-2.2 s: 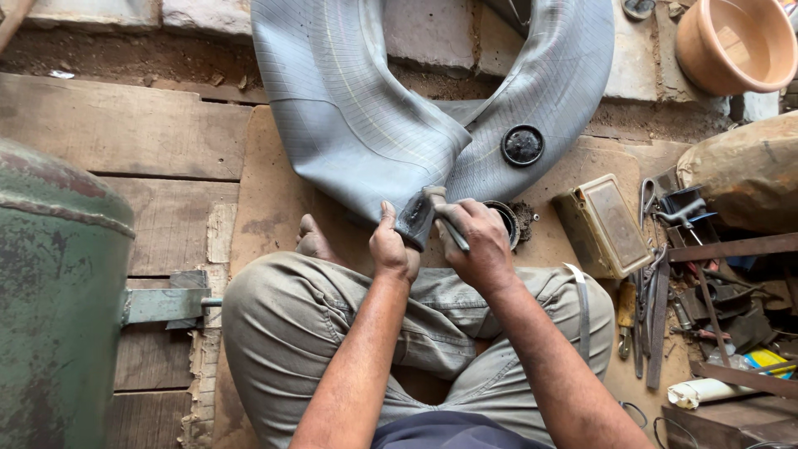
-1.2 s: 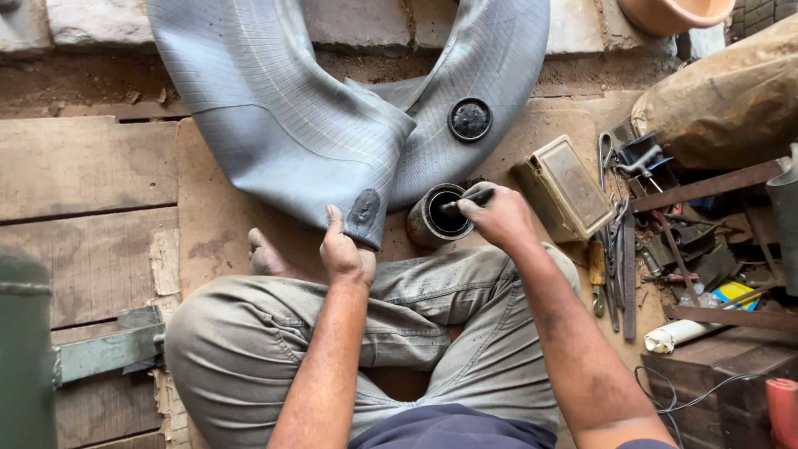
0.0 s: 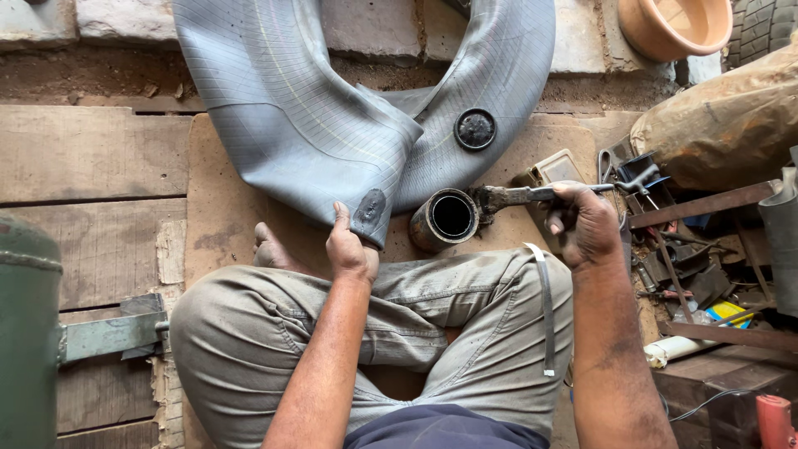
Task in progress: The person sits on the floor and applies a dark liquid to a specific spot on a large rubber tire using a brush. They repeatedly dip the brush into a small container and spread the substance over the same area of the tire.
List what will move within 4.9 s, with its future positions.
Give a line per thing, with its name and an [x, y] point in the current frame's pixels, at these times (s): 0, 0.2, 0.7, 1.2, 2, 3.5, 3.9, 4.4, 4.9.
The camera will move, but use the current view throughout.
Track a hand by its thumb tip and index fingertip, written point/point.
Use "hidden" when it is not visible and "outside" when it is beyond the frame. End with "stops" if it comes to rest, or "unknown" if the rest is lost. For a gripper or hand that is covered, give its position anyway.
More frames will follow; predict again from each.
small dark-handled paintbrush: [536, 195] [538, 193] [511, 199] [478, 187] [419, 179] [400, 196] [411, 194] [397, 199] [388, 215]
right hand: [562, 186]/[557, 188] [565, 186]/[557, 190] [541, 196]/[533, 201] [500, 179]/[496, 182] [433, 169]/[432, 174] [404, 194]/[404, 192] [412, 195]/[413, 195] [400, 202]/[403, 197] [390, 212]/[393, 207]

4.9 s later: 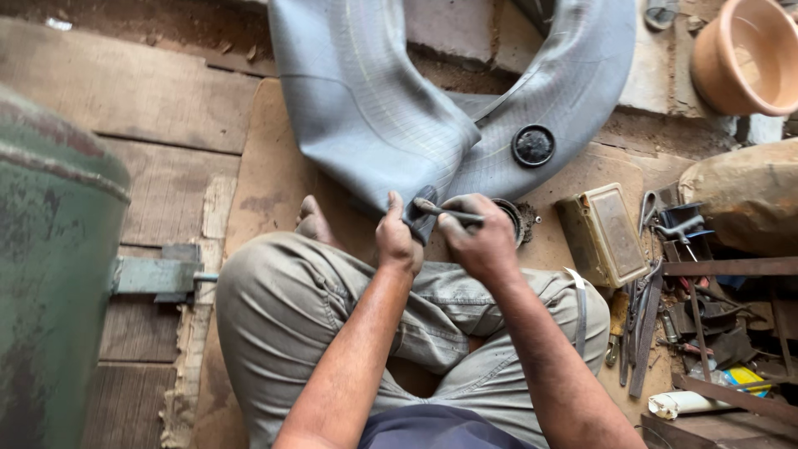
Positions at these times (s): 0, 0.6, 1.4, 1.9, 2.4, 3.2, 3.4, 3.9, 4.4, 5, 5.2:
small dark-handled paintbrush: [446, 213] [455, 201] [446, 230] [496, 218] [478, 205] [462, 218] [452, 224] [444, 225] [473, 194] [457, 213] [468, 196]
left hand: [389, 191]/[418, 189] [390, 192]/[417, 190] [388, 195]/[412, 189] [412, 220]/[404, 220] [414, 224]/[410, 223] [416, 223]/[412, 219] [416, 220]/[413, 219] [414, 224]/[412, 220] stops
right hand: [450, 211]/[452, 206] [453, 208]/[455, 202] [456, 227]/[455, 222] [493, 214]/[488, 207] [477, 204]/[473, 199] [457, 226]/[455, 210] [450, 230]/[448, 213] [448, 229]/[443, 212] [466, 205]/[464, 190] [458, 216]/[454, 202] [462, 208]/[459, 196]

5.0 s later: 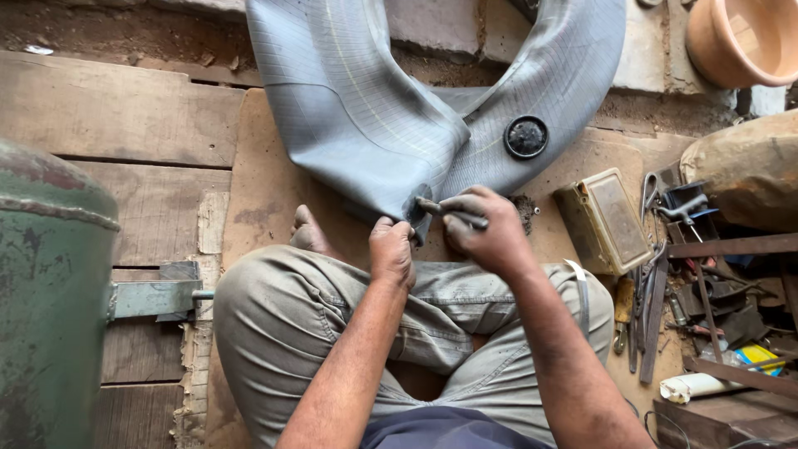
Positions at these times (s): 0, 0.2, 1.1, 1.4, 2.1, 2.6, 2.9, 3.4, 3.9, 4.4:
small dark-handled paintbrush: [449, 212] [459, 195] [542, 215] [513, 220] [568, 217] [528, 225] [505, 219] [566, 217] [547, 225] [519, 231]
right hand: [450, 215]/[446, 202] [453, 207]/[450, 195] [540, 213]/[545, 206] [503, 219]/[512, 214] [580, 214]/[584, 207] [532, 222]/[537, 219] [487, 224]/[493, 217] [574, 214]/[578, 208] [551, 226]/[553, 221] [522, 233]/[525, 224]

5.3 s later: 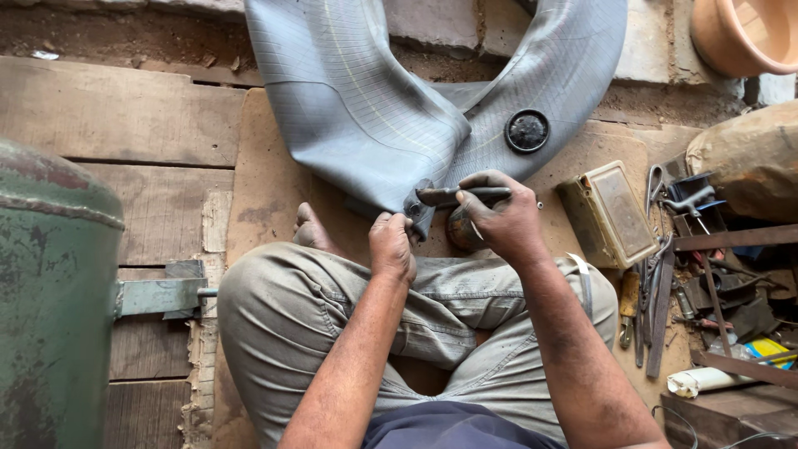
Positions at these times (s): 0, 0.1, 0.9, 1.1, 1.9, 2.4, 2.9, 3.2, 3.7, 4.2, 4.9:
small dark-handled paintbrush: [459, 195] [455, 199] [453, 195] [462, 183] [451, 181] [442, 204] [439, 202] [437, 202] [453, 182] [452, 195] [464, 193]

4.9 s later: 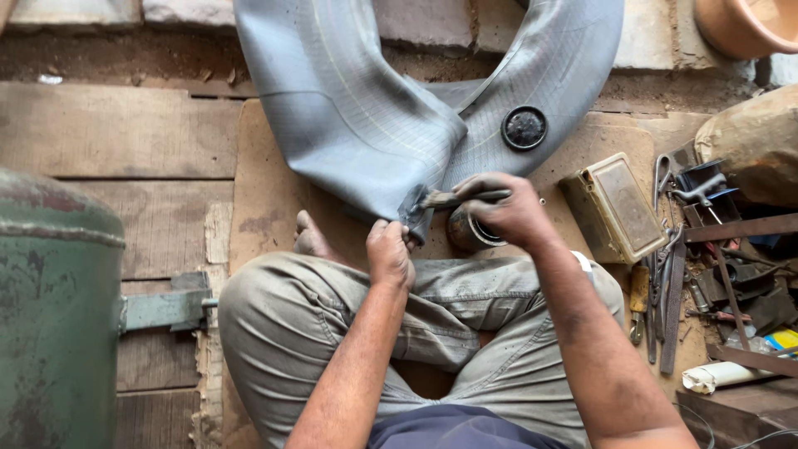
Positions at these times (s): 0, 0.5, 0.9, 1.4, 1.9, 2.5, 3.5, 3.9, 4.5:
small dark-handled paintbrush: [459, 197] [455, 194] [448, 212] [462, 207] [454, 189] [464, 184] [441, 189] [437, 200] [437, 207]
right hand: [463, 204]/[458, 192] [463, 209]/[454, 196] [457, 223]/[447, 213] [463, 217]/[454, 206] [459, 203]/[453, 190] [463, 197]/[457, 185] [438, 195]/[432, 186] [439, 200]/[432, 191] [435, 207]/[430, 198]

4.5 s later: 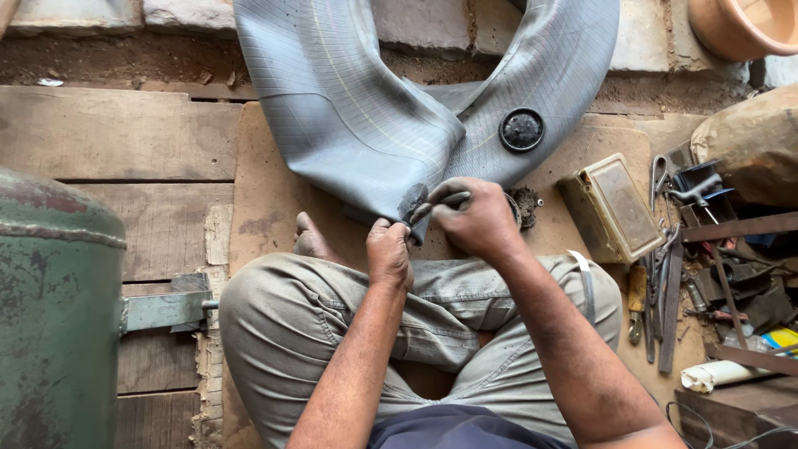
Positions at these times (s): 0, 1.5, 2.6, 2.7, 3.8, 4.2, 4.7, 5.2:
small dark-handled paintbrush: [436, 205] [432, 214] [438, 215] [445, 217] [470, 175] [461, 186] [503, 191] [519, 187]
left hand: [406, 227]/[402, 226] [376, 203]/[401, 197] stops
right hand: [434, 205]/[429, 196] [433, 216]/[433, 205] [438, 217]/[439, 206] [443, 218]/[443, 207] [463, 178]/[464, 172] [464, 183]/[465, 176] [526, 181]/[521, 176] [554, 184]/[535, 189]

